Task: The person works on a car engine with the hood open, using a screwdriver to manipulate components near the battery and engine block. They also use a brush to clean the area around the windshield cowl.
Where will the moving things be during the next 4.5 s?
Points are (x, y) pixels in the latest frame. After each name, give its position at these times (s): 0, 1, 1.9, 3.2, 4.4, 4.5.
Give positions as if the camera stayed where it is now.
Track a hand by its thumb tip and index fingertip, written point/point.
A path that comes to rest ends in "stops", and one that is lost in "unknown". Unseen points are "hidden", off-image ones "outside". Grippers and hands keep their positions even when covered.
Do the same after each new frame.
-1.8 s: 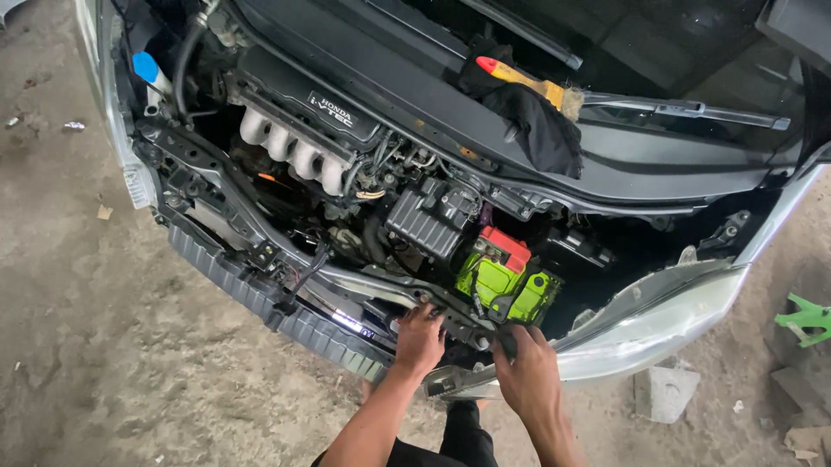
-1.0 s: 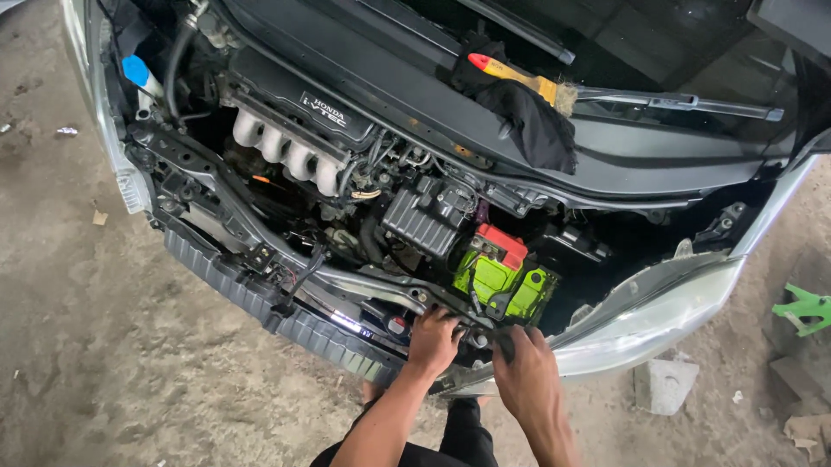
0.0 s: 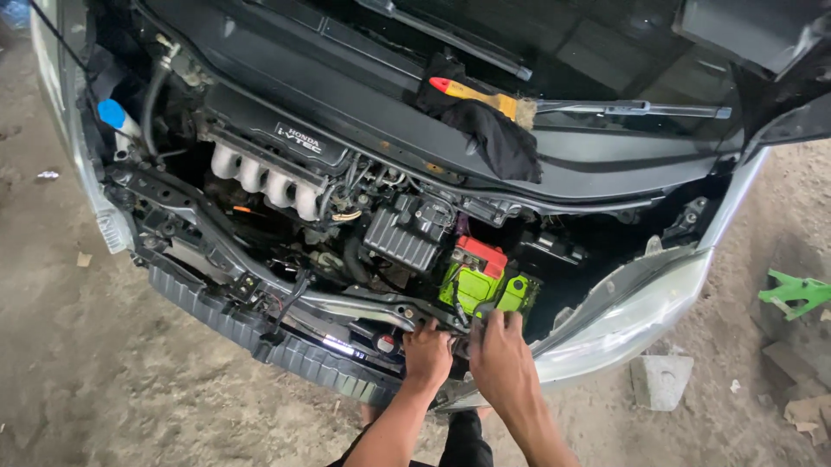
black-handled screwdriver: (476, 332) (475, 329) (469, 334) (490, 353) (494, 390) (493, 390)
left hand: (450, 342)/(450, 342) (449, 343)/(450, 341) (445, 342)/(447, 344) (449, 345)/(446, 348) (453, 373)/(450, 365) (453, 373)/(449, 365)
right hand: (471, 325)/(483, 324) (471, 338)/(481, 317) (472, 325)/(481, 311) (476, 345)/(488, 357) (480, 383)/(487, 391) (480, 382)/(487, 391)

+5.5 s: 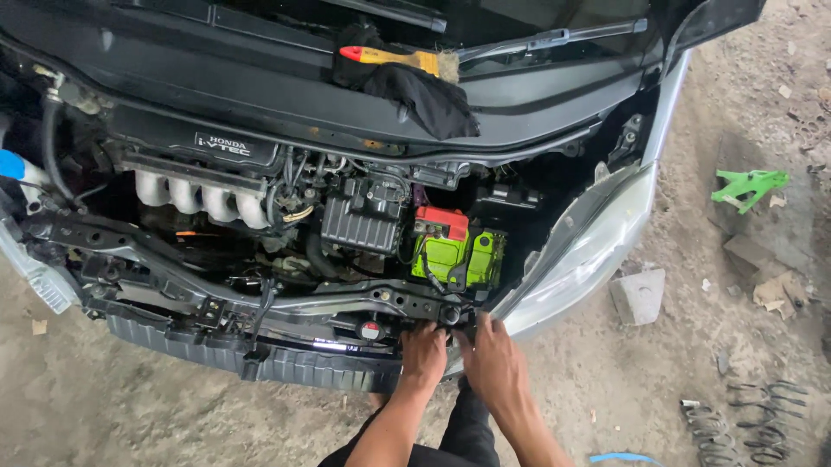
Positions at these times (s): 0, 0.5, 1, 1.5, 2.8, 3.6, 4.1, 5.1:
black-handled screwdriver: (469, 335) (468, 340) (460, 340) (464, 332) (455, 335) (454, 334) (451, 337) (456, 340)
right hand: (456, 333)/(477, 325) (465, 341)/(474, 344) (457, 345)/(467, 337) (455, 330)/(471, 329) (444, 333)/(464, 314) (450, 332)/(466, 314) (453, 332)/(468, 317) (451, 342)/(467, 324)

